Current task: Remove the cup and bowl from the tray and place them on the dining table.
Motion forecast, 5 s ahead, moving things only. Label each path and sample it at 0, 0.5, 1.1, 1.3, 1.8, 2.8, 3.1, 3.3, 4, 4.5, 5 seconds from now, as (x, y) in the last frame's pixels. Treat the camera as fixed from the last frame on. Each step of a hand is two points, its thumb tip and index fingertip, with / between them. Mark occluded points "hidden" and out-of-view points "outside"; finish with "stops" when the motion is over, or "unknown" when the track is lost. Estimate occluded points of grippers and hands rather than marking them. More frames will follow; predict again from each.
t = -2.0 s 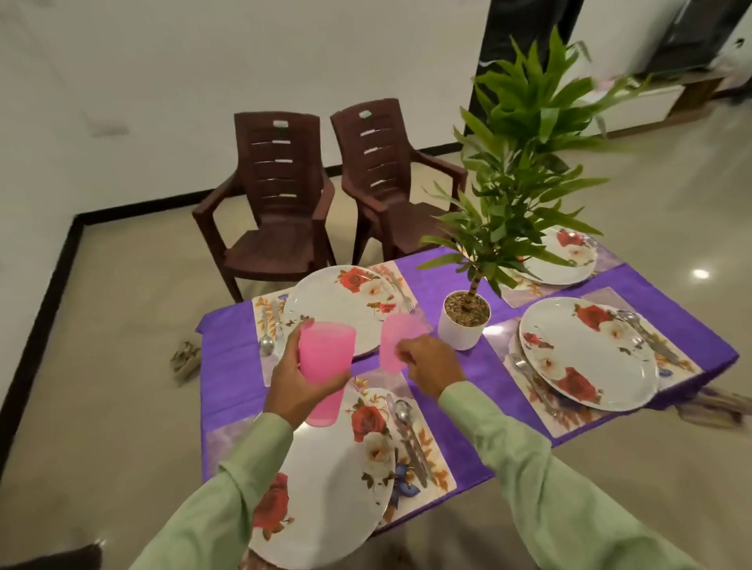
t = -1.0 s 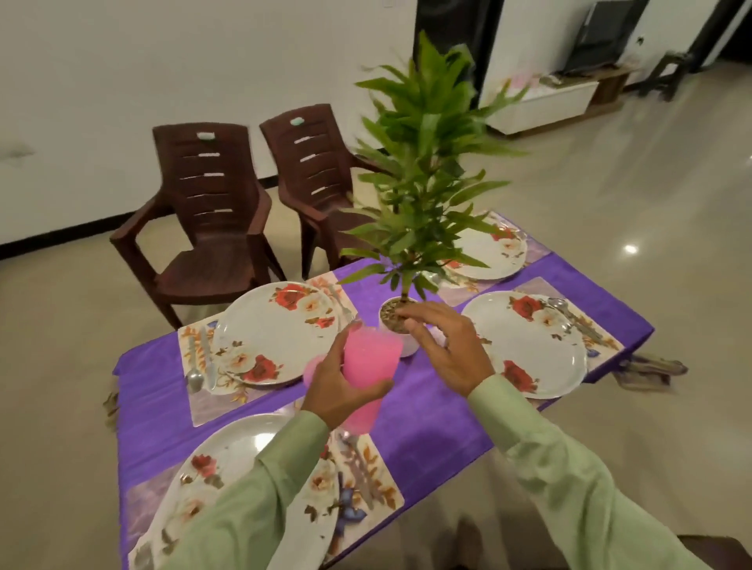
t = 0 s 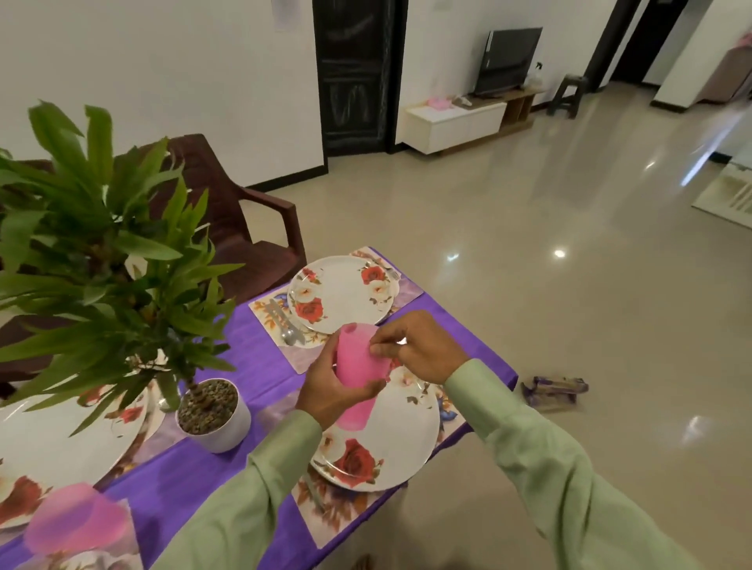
translucent pink plastic cup: (363, 347) (403, 271) (410, 319) (410, 320) (406, 315) stops
translucent pink plastic cup: hidden hidden hidden hidden hidden (457, 184) (396, 163) (355, 164) (263, 173) (237, 201) (250, 283)
translucent pink plastic cup: (360, 381) (368, 347) (407, 329) (415, 327) (475, 282) (472, 191) (412, 170) (373, 167) (293, 141) (271, 174) (304, 191)
left hand: (387, 381)/(356, 325) (399, 343)/(356, 304) (433, 320)/(379, 293) (441, 317)/(386, 291) (499, 273)/(456, 245) (488, 180)/(453, 166) (424, 158)/(391, 146) (382, 156)/(347, 148) (286, 145)/(255, 155) (256, 191)/(250, 203) (289, 216)/(313, 240)
right hand: (373, 347)/(370, 350) (422, 261)/(416, 266) (431, 328)/(419, 330) (427, 327)/(411, 317) (490, 245)/(484, 244) (475, 171)/(473, 176) (412, 150)/(411, 155) (371, 148)/(371, 154) (274, 144)/(275, 148) (235, 161)/(237, 168) (234, 237)/(242, 242)

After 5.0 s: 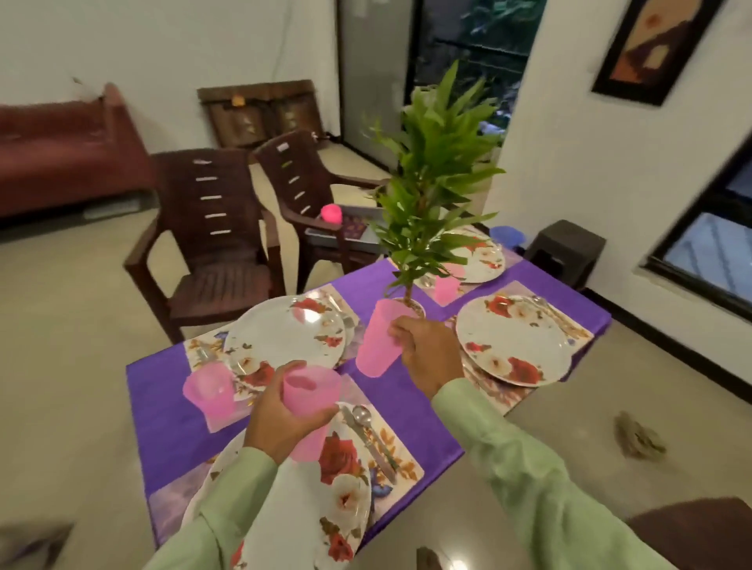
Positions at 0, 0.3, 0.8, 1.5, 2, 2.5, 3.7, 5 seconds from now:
translucent pink plastic cup: (383, 337) (346, 357) (337, 375) stops
translucent pink plastic cup: (310, 409) (303, 406) (320, 399) (482, 300) (552, 253) (531, 253) (523, 269) (523, 269)
left hand: (342, 408)/(307, 362) (338, 394)/(290, 361) (355, 385)/(306, 359) (513, 313)/(483, 279) (586, 259)/(553, 233) (559, 258)/(529, 238) (632, 199)/(613, 190) (484, 154)/(472, 149)
right hand: (402, 333)/(393, 335) (377, 368)/(354, 361) (364, 377)/(341, 365) (516, 284)/(508, 280) (594, 246)/(587, 242) (584, 241)/(577, 238) (638, 206)/(631, 201) (490, 147)/(484, 144)

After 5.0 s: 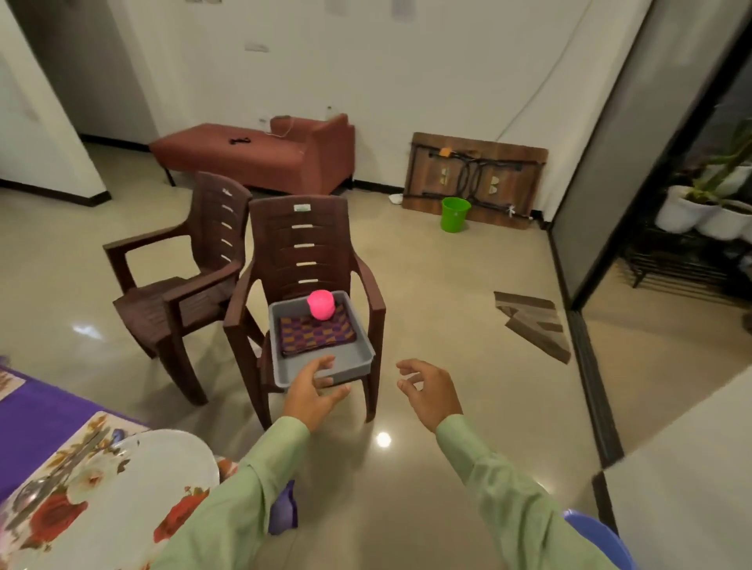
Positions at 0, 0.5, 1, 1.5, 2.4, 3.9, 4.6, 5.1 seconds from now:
bright pink plastic bowl: (321, 302) (321, 302) (321, 302) (321, 302) (257, 246) outside outside (63, 544)
bright pink plastic bowl: hidden hidden hidden hidden hidden hidden (81, 516) (57, 514)
left hand: (350, 389)/(336, 360) (333, 304)/(321, 296) (306, 277)/(302, 284) (310, 292)/(312, 299) (228, 235)/(245, 243) outside (87, 521)/(65, 541) (55, 526)/(40, 543)
right hand: (401, 384)/(396, 367) (363, 296)/(361, 289) (330, 271)/(335, 274) (323, 294)/(329, 296) (267, 242)/(258, 237) outside outside (61, 492)/(57, 513)

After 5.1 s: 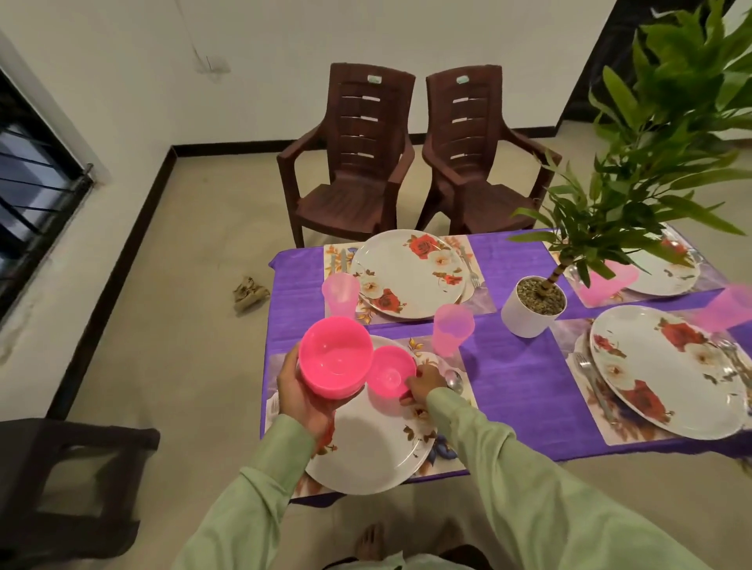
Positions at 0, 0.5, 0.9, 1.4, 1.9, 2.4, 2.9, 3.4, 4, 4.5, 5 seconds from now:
bright pink plastic bowl: (336, 354) (488, 341) (634, 336) (714, 295) (676, 330) stops
bright pink plastic bowl: hidden hidden hidden (646, 322) (665, 317) (745, 319) outside outside outside (708, 139) (651, 145)
left hand: (308, 342)/(329, 340) (468, 323)/(482, 327) (613, 316)/(626, 321) (628, 296)/(627, 309) (647, 296)/(655, 301) (728, 298)/(726, 300) outside outside outside (711, 132)/(696, 137) (664, 140)/(641, 152)
right hand: (413, 385)/(408, 378) (542, 310)/(537, 305) (689, 309)/(663, 297) outside/(742, 297) (707, 353)/(704, 331) outside/(748, 332) outside outside outside (709, 120)/(702, 124) (644, 129)/(640, 134)

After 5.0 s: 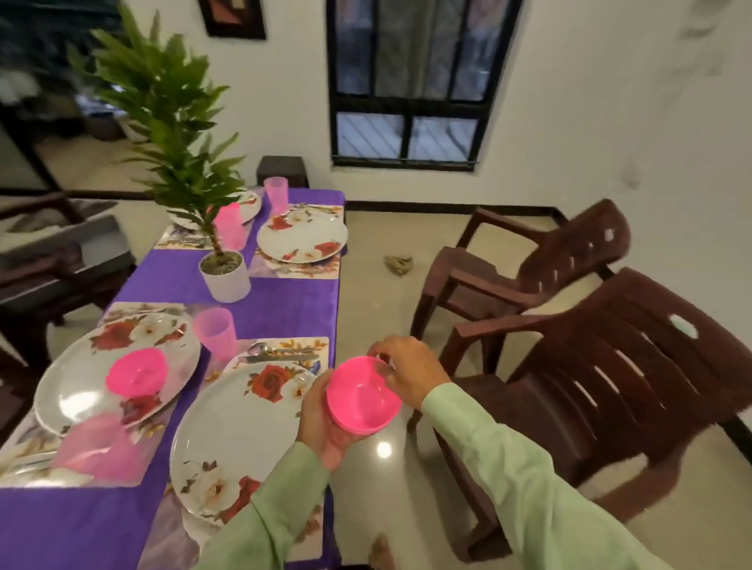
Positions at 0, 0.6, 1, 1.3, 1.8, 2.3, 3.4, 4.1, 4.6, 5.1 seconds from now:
bright pink plastic bowl: (363, 395) (256, 369) (264, 366) (225, 359) (244, 390) hidden (272, 271) hidden hidden hidden
bright pink plastic bowl: hidden hidden hidden (259, 419) (264, 433) (265, 343) (288, 221) (286, 229) stops
left hand: (338, 372)/(351, 376) (217, 374)/(235, 365) (231, 388)/(233, 380) (232, 421)/(225, 419) (237, 449)/(235, 434) (241, 344)/(244, 339) (257, 207)/(266, 213) (270, 173)/(276, 180) (295, 132)/(297, 138) (281, 121)/(282, 128)
right hand: (377, 362)/(367, 355) (246, 342)/(235, 348) (234, 352)/(224, 363) (222, 337)/(210, 345) (264, 374)/(250, 371) (251, 296)/(254, 309) (301, 218)/(298, 218) (294, 175)/(289, 174) (309, 130)/(305, 128) (296, 121)/(291, 120)

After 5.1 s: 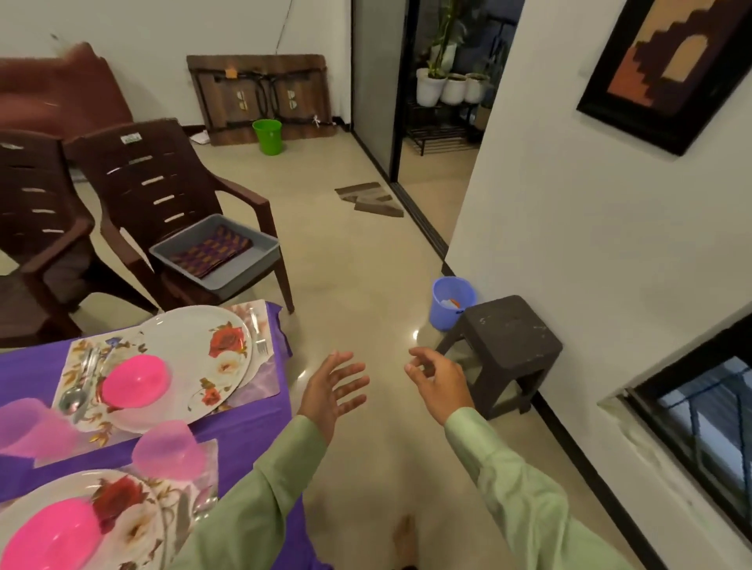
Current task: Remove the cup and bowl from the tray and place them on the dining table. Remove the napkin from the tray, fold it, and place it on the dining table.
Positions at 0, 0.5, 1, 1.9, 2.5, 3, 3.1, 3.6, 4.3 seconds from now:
purple and orange checkered napkin: (211, 251) (211, 251) (211, 251) (211, 251) (211, 251) (211, 251) (211, 251) (198, 226) (163, 150)
left hand: (338, 353)/(354, 357) (340, 285)/(348, 291) (314, 220)/(314, 226) (212, 202)/(192, 197) (194, 239)/(182, 236) (190, 248)/(179, 243) (189, 246)/(179, 242) (182, 226)/(177, 217) (152, 151)/(149, 155)
right hand: (407, 366)/(407, 354) (391, 283)/(388, 275) (355, 220)/(349, 217) (237, 190)/(228, 184) (217, 229)/(209, 224) (219, 236)/(209, 231) (216, 233)/(210, 231) (200, 203)/(193, 204) (180, 143)/(174, 138)

